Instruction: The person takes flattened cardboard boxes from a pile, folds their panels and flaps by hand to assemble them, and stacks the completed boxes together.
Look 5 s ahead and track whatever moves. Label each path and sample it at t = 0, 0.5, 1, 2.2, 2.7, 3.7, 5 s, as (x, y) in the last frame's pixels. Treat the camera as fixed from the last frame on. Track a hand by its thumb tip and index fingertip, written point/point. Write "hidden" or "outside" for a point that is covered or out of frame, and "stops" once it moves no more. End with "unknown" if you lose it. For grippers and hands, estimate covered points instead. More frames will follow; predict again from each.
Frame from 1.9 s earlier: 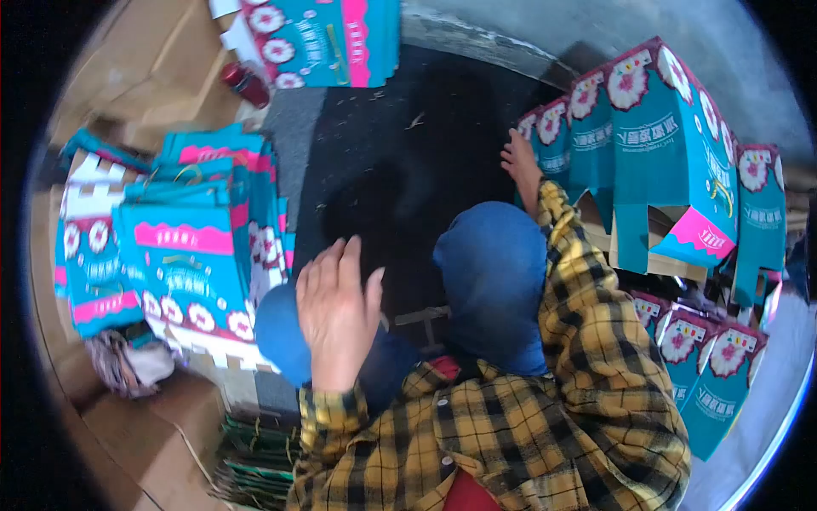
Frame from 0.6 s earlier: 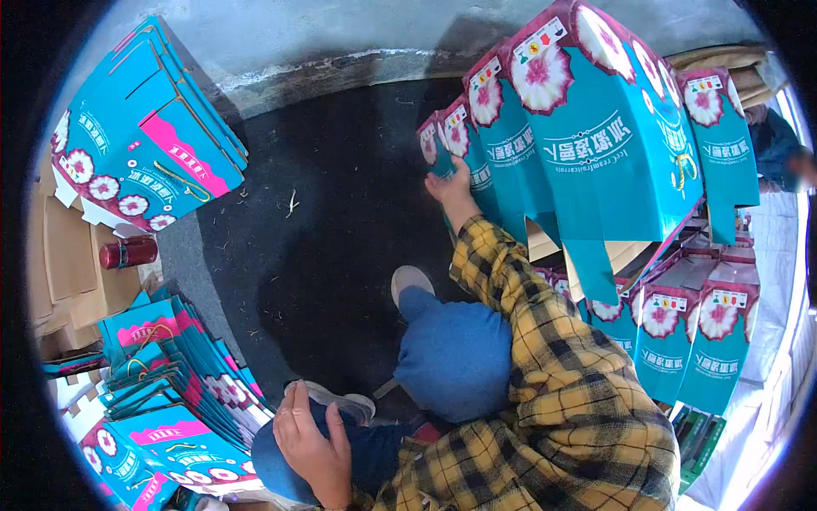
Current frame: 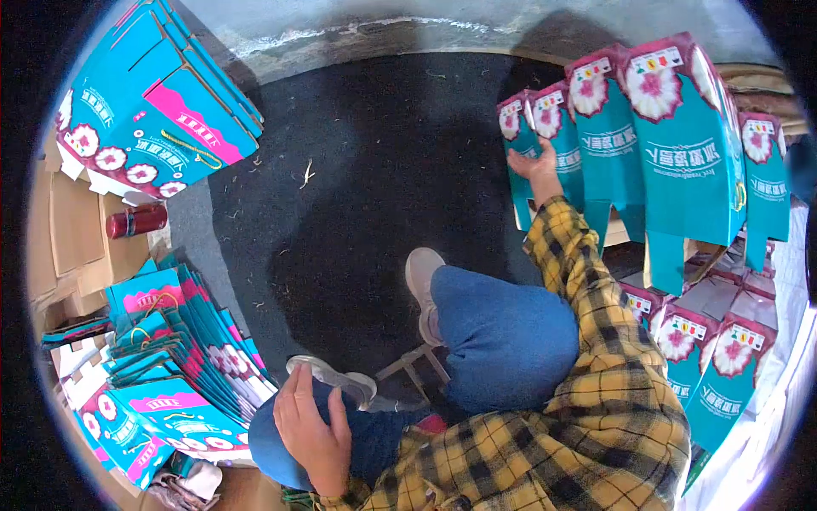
teal and pink gift box: (179, 419) (179, 419) (193, 440) hidden (228, 382) (348, 431) (323, 393)
stack of assembled teal boxes: (625, 153) (643, 175) stops
left hand: (334, 390)/(303, 366) (336, 414)/(301, 394) (225, 419)/(227, 410) outside (274, 480)/(258, 463) (386, 441)/(291, 429) (350, 441)/(331, 432)
right hand: (540, 132)/(518, 140) (517, 122)/(491, 128) outside/(241, 477) (256, 374)/(245, 335) (298, 216)/(308, 127) (304, 343)/(310, 335) (289, 206)/(267, 170)

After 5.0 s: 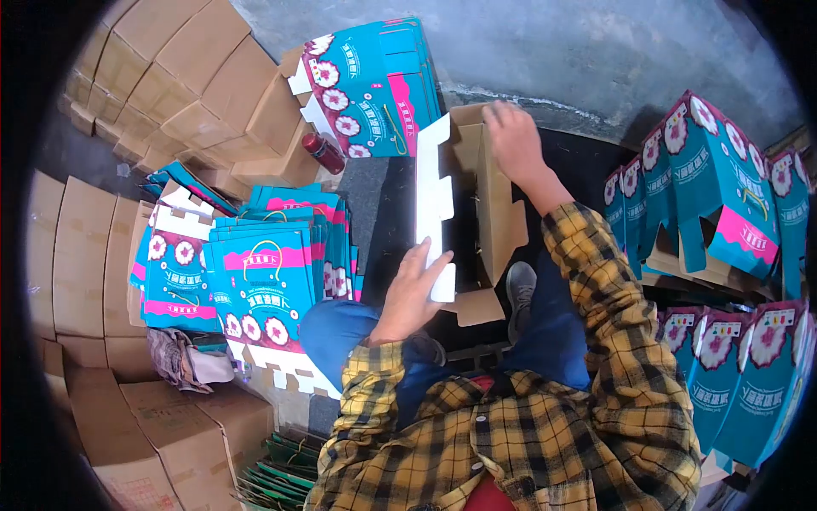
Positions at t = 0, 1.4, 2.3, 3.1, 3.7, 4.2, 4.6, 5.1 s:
teal and pink gift box: (467, 211) (477, 217) (481, 212) (469, 215) (475, 227) (472, 249) (460, 207) (483, 249)
left hand: (443, 292)/(448, 251) (470, 330)/(463, 282) (491, 286)/(487, 256) (475, 269)/(462, 243) (452, 270)/(429, 245) (405, 270)/(418, 263) (386, 265)/(388, 245) (390, 271)/(404, 261)
right hand: (497, 124)/(494, 108) (481, 143)/(482, 122) (519, 151)/(524, 138) (508, 222)/(492, 192) (508, 199)/(504, 179) (521, 153)/(522, 179) (554, 127)/(526, 143) (548, 184)/(534, 169)

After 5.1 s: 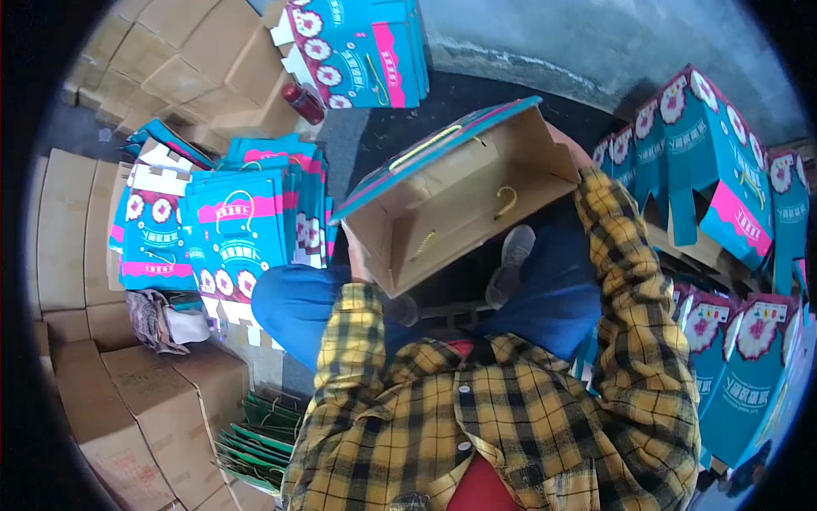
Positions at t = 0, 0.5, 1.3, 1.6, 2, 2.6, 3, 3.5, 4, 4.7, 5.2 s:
teal and pink gift box: (457, 198) (452, 185) (452, 176) (456, 179) (450, 180) (448, 184) (455, 181) (458, 143) (721, 113) (779, 189) (776, 204)
left hand: (360, 219)/(375, 210) (380, 215)/(378, 201) (398, 204)/(387, 201) (381, 206)/(380, 205) (388, 208)/(388, 198) (405, 222)/(378, 202) (374, 208)/(386, 209) (414, 205)/(408, 197) (623, 140)/(614, 99) (733, 211)/(746, 150) (643, 220)/(654, 165)
right hand: (530, 131)/(516, 117) (506, 125)/(511, 139) (495, 92)/(505, 109) (494, 112)/(505, 106) (498, 158)/(492, 121) (504, 186)/(507, 168) (500, 155)/(519, 122) (501, 115)/(516, 90) (782, 231)/(793, 231) (767, 268)/(769, 257) (727, 264)/(733, 260)

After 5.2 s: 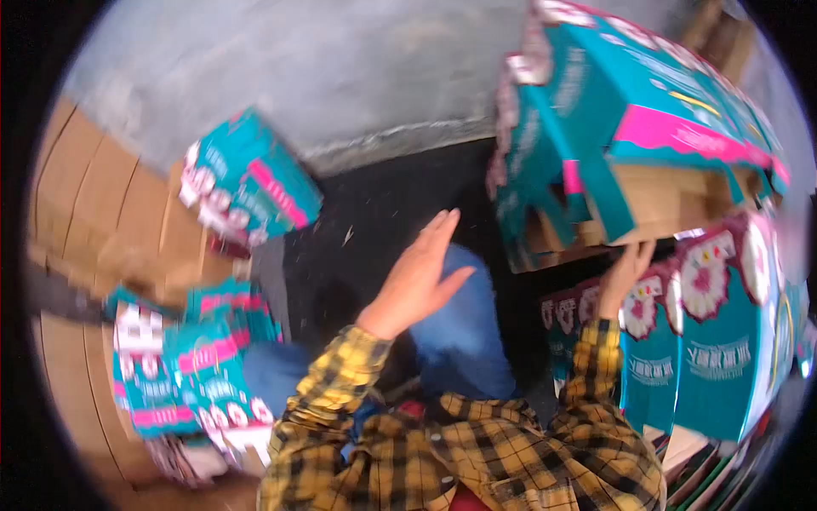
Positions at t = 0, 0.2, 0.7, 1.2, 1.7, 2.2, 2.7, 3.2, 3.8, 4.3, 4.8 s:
teal and pink gift box: (657, 128) (607, 99) stops
teal and pink gift box: (220, 383) (220, 383) (220, 383) (225, 397) (228, 393) (227, 393) (209, 400) (146, 397) (250, 324) (278, 307) (311, 307)
left hand: (467, 267)/(455, 209) (318, 344)/(288, 315) (267, 368)/(251, 355) (269, 415)/(270, 411) (275, 421)/(275, 417) (269, 424)/(275, 417) (233, 440)/(238, 428) (170, 441)/(164, 434) (205, 340)/(203, 326) (265, 348)/(246, 302) (299, 298)/(267, 275)
right hand: (636, 230)/(644, 218) (563, 270)/(585, 245) (376, 297)/(361, 277) (356, 303)/(345, 292) (348, 304)/(339, 295) (348, 303)/(338, 294) (354, 301)/(345, 290) (365, 300)/(354, 282) (313, 275)/(307, 246) (279, 257)/(296, 261) (296, 260)/(308, 262)

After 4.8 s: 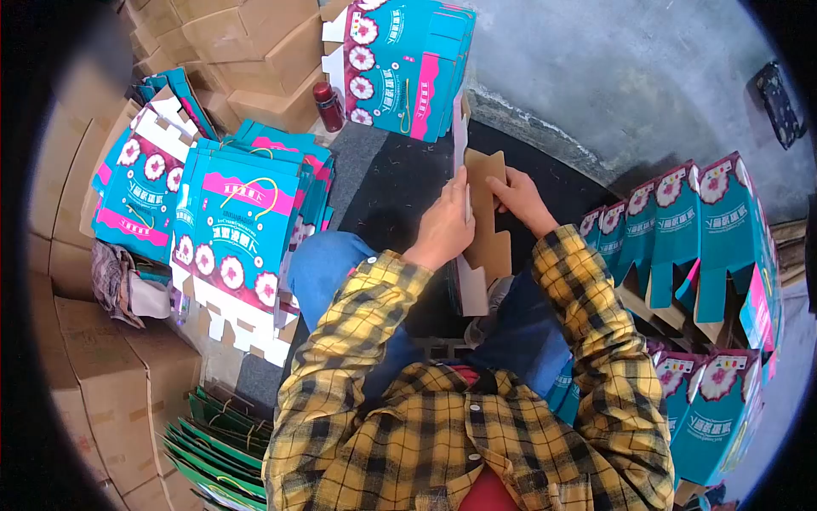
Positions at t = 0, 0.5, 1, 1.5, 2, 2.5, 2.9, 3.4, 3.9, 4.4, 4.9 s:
teal and pink gift box: (475, 224) (509, 186) (495, 187) (497, 184) (496, 186) (499, 185) (479, 199) (469, 203) (468, 198) (476, 258) (463, 194)
left hand: (471, 207)/(457, 164) (444, 225)/(465, 188) (475, 255)/(485, 204) (485, 249)/(486, 214) (477, 238)/(495, 211) (498, 255)/(503, 235) (433, 248)/(430, 232) (455, 244)/(447, 219) (383, 203)/(364, 195) (396, 235)/(414, 247) (365, 222)/(375, 220)
right hand: (488, 173)/(488, 182) (553, 148)/(551, 144) (526, 146)/(542, 118) (525, 140)/(545, 114) (535, 147)/(544, 125) (560, 137)/(562, 125) (553, 152)/(530, 172) (507, 225)/(497, 198) (541, 158)/(540, 153) (532, 185)/(520, 205) (559, 165)/(534, 177)

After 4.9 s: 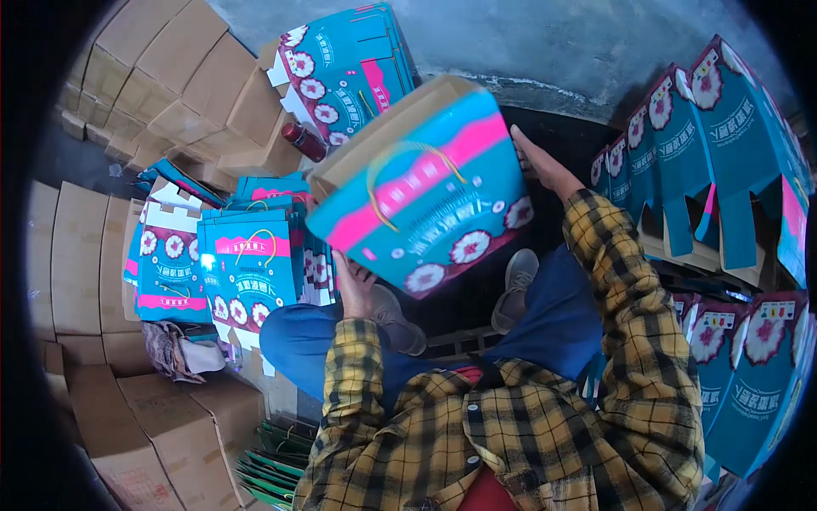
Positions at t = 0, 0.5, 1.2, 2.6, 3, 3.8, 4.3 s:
teal and pink gift box: (421, 192) (452, 226) (450, 219) (455, 223) (458, 220) (467, 215) (463, 205)
stack of assembled teal boxes: (721, 364) (721, 364) (721, 364) (721, 364) (721, 364) (721, 364) (683, 378)
left hand: (338, 249)/(354, 241) (371, 248)/(374, 242) (399, 246)/(392, 246) (402, 254)/(394, 241) (406, 251)/(395, 247) (416, 248)/(414, 228) (424, 244)/(396, 227)
right hand: (513, 125)/(498, 146) (505, 173)/(510, 178) (490, 135)/(498, 158) (505, 206)/(507, 177) (499, 196)/(517, 164) (571, 183)/(585, 151) (623, 337)/(605, 339)

